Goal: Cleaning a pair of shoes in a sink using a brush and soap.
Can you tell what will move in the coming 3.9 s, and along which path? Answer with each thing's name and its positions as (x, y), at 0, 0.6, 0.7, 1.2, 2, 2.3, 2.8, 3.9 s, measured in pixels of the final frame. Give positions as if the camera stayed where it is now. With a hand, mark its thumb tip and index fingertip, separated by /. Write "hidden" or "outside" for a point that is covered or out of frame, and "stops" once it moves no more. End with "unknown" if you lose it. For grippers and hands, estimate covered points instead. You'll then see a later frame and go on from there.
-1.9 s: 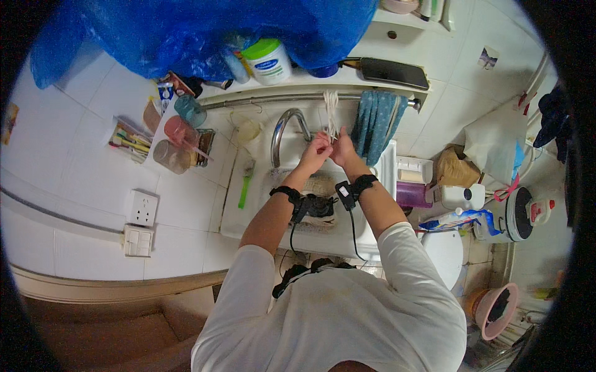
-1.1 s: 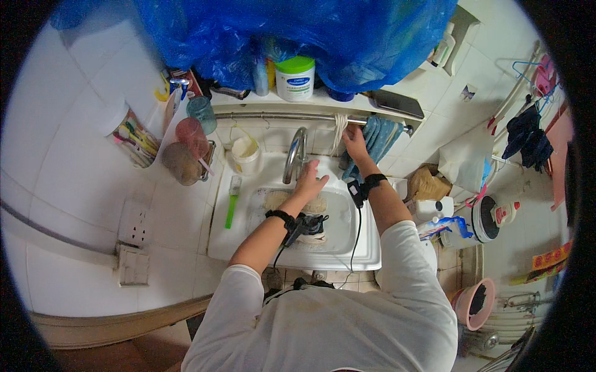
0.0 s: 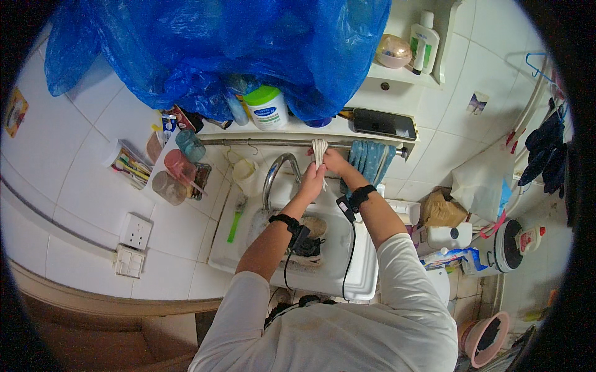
dark sneaker with white stripes: (309, 249) (309, 249) (309, 249) (309, 249) (291, 247) (294, 249) (297, 251) (303, 240)
left hand: (324, 166)/(322, 167) (324, 163)/(322, 165) (325, 164)/(324, 165) (323, 189)/(318, 187) (269, 260)/(272, 247) (281, 264)/(286, 248) (239, 236)/(238, 228) (282, 255)/(285, 254)
right hand: (315, 154)/(311, 155) (321, 161)/(316, 158) (322, 163)/(318, 159) (326, 185)/(331, 176) (302, 265)/(308, 249) (305, 263)/(311, 254) (319, 257)/(323, 254) (330, 246)/(333, 243)

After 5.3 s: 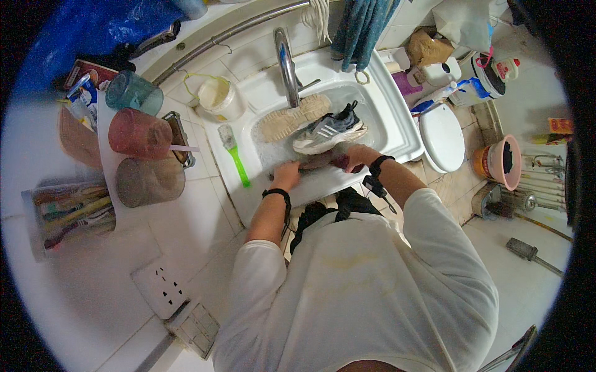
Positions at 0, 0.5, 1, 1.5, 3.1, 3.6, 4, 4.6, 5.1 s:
pair of green and maroon insoles: (315, 163) (307, 174) (315, 170) (326, 167) (332, 160) (332, 158) (333, 157) hidden hidden
left hand: (298, 176)/(298, 166) (313, 184)/(319, 174) (291, 249)/(288, 239) (293, 217)/(283, 204) (285, 111)/(283, 108) (293, 125)/(294, 124) (289, 131)/(290, 129) (294, 127)/(294, 124) (285, 130)/(288, 130)
right hand: (351, 173)/(342, 158) (329, 170)/(319, 162) (333, 176)/(323, 165) (349, 165)/(331, 159) (316, 101)/(302, 88) (346, 147)/(343, 143) (344, 156)/(343, 153) (311, 135)/(308, 131) (302, 133)/(305, 132)

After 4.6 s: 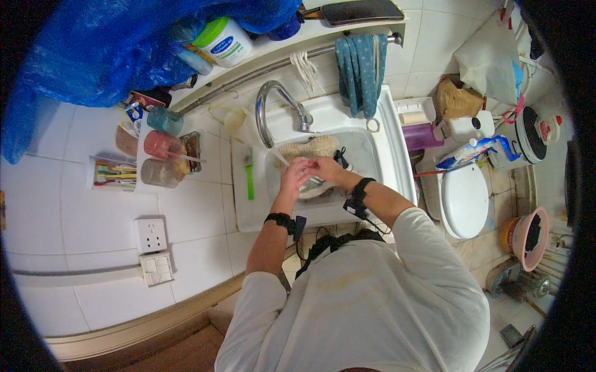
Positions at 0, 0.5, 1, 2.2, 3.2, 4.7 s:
left hand: (298, 160)/(301, 158) (286, 162)/(295, 161) (283, 159)/(292, 159) (286, 171)/(290, 170) (286, 183)/(290, 183) (286, 186)/(290, 186)
right hand: (310, 170)/(311, 166) (306, 167)/(309, 167) (312, 160)/(314, 160) (392, 157)/(390, 155) (430, 222)/(433, 216) (453, 176)/(451, 170)

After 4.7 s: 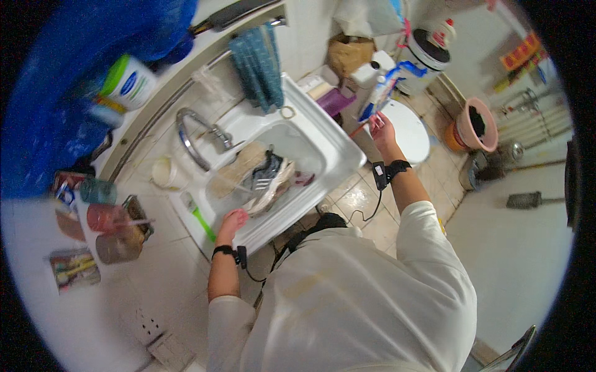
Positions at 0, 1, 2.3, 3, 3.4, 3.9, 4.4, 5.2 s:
dark sneaker with white stripes: (268, 182) (268, 182) (272, 175) (278, 173) (282, 188) stops
sneaker with beige sole: (238, 169) (238, 169) (238, 169) (238, 169) (238, 169) (239, 163) (243, 173) (235, 183)
pair of green and maroon insoles: (299, 181) (299, 181) (279, 198) (282, 199) (276, 186) (261, 188) (256, 192) (260, 198)
left hand: (239, 211)/(243, 210) (259, 223)/(260, 219) (268, 193)/(252, 172) (274, 191)/(260, 173) (276, 192)/(268, 184) (254, 188)/(247, 185) (250, 194)/(241, 186) (257, 206)/(249, 194)
right hand: (379, 115)/(375, 111) (244, 135)/(244, 131) (305, 200)/(292, 191) (307, 186)/(298, 185) (271, 179)/(269, 174) (249, 158)/(246, 151) (267, 163)/(265, 157) (249, 170)/(257, 174)

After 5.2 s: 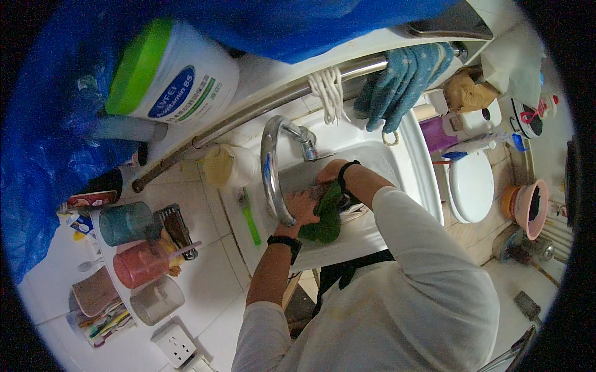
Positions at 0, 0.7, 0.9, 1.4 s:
sneaker with beige sole: (303, 192) (285, 203) stops

